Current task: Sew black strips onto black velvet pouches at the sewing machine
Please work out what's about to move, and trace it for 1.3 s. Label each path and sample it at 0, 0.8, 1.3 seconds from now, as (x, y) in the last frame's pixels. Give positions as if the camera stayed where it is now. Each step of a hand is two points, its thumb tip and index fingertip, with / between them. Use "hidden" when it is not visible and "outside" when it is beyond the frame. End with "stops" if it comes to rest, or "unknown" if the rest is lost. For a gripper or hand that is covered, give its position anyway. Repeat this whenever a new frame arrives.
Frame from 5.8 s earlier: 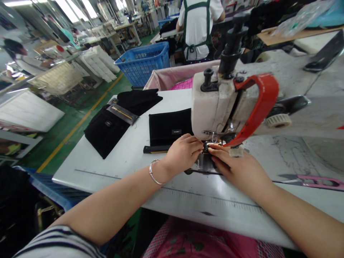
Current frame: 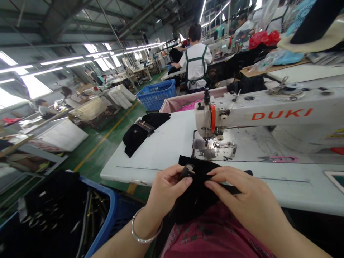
black velvet pouch with strip: (202, 188) (175, 205) (182, 157)
left hand: (193, 179)/(192, 176) (186, 176)/(188, 177) (201, 140)/(198, 136)
right hand: (210, 182)/(210, 184) (205, 204)/(188, 207) (210, 156)/(202, 158)

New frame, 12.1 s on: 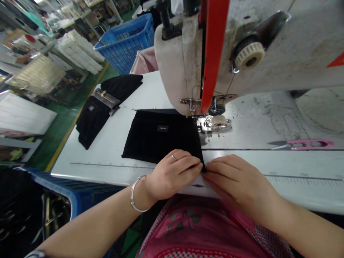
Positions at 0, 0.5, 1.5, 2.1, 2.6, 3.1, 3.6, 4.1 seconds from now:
black velvet pouch with strip: (163, 138) (162, 138) (162, 133) (161, 113) (159, 104) (155, 109) (160, 171) (157, 172)
left hand: (195, 173)/(204, 170) (194, 163)/(200, 161) (194, 164)/(199, 164) (192, 137)/(196, 138) (191, 122)/(193, 125) (179, 127)/(191, 124) (183, 144)/(198, 130) (181, 136)/(195, 129)
right hand: (211, 182)/(203, 180) (208, 175)/(202, 172) (209, 180)/(198, 169) (202, 156)/(197, 142) (202, 146)/(197, 137) (213, 138)/(215, 136) (213, 133)/(212, 131) (201, 154)/(189, 143)

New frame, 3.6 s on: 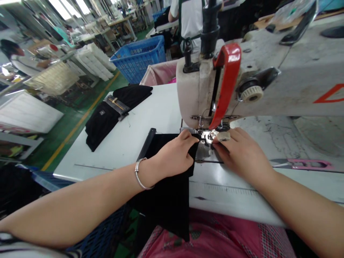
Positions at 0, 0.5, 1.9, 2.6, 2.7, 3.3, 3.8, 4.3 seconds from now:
black velvet pouch with strip: (164, 179) (161, 180) (173, 176) (171, 180) (172, 179) (173, 180) (173, 179) (174, 171)
left hand: (188, 154)/(203, 141) (186, 146)/(199, 140) (143, 177)/(147, 192) (198, 247)/(207, 237) (194, 244)/(204, 236) (192, 242)/(204, 240) (195, 240)/(199, 236) (199, 223)/(198, 228)
right hand: (217, 145)/(216, 144) (205, 165)/(194, 153) (195, 170)/(193, 164) (197, 240)/(202, 245) (198, 242)/(203, 247) (209, 242)/(204, 256) (203, 240)/(206, 255) (222, 245)/(204, 230)

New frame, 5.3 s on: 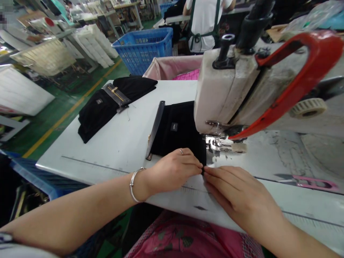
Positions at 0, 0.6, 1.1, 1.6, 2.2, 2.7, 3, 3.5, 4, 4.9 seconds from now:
black velvet pouch with strip: (179, 132) (179, 114) (179, 110) (167, 125) (169, 180) (169, 166) (169, 166) (172, 149) (173, 130) (173, 127)
left hand: (197, 171)/(204, 175) (197, 143)/(203, 148) (198, 137)/(201, 143) (192, 151)/(196, 145) (193, 164)/(206, 154) (203, 218)/(209, 189) (203, 214)/(210, 191) (200, 187)/(207, 174) (199, 159)/(206, 152) (201, 155)/(204, 154)
right hand: (212, 187)/(203, 177) (211, 163)/(205, 154) (211, 162)/(205, 155) (225, 155)/(224, 153) (214, 169)/(204, 165) (226, 205)/(231, 216) (227, 196)/(227, 208) (218, 175)/(204, 171) (218, 164)/(205, 151) (212, 161)/(207, 156)

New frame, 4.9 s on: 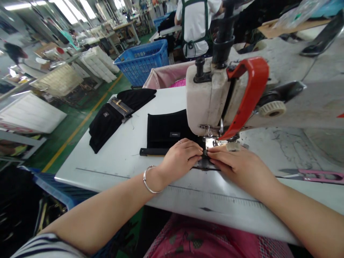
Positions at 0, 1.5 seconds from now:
left hand: (203, 156)/(205, 155) (198, 147)/(201, 147)
right hand: (214, 162)/(209, 158) (213, 153)/(207, 152)

